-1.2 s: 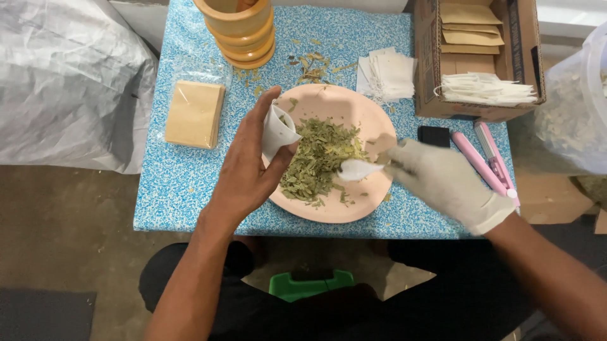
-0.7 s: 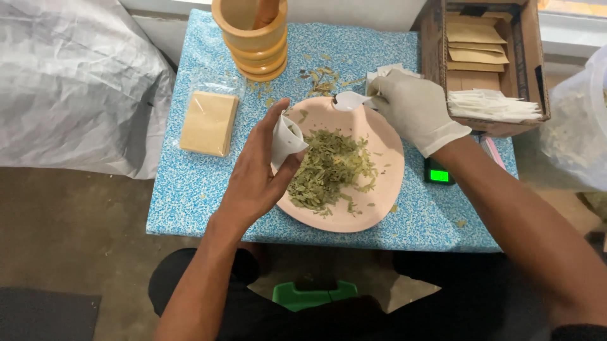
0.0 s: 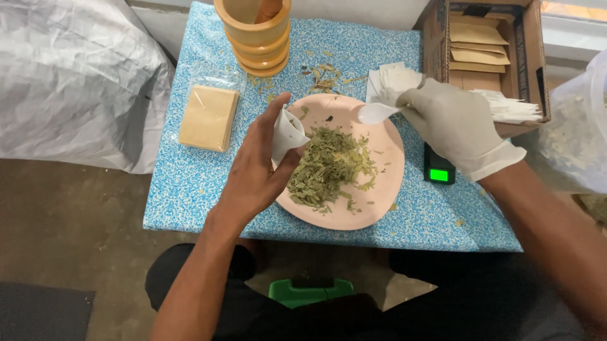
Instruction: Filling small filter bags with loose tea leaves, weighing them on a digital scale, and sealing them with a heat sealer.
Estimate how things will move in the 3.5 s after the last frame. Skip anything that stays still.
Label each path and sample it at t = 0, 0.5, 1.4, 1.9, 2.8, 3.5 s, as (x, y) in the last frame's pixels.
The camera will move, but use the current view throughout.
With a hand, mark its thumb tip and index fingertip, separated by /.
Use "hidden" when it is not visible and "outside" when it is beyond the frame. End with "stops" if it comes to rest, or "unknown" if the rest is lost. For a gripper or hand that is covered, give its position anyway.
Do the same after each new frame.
small white filter bag: (288, 134) (290, 133) (323, 156) (337, 165) (294, 134) (289, 130)
white plastic spoon: (379, 113) (367, 139) (382, 142) (369, 154) (371, 184) (342, 193)
left hand: (298, 149)/(286, 98) (301, 149)/(288, 97) (324, 177)/(325, 124) (335, 184)/(339, 135) (304, 150)/(294, 111) (303, 143)/(295, 109)
right hand: (403, 108)/(403, 107) (385, 135)/(378, 130) (405, 143)/(396, 137) (391, 155)/(384, 145) (396, 184)/(389, 178) (360, 191)/(354, 189)

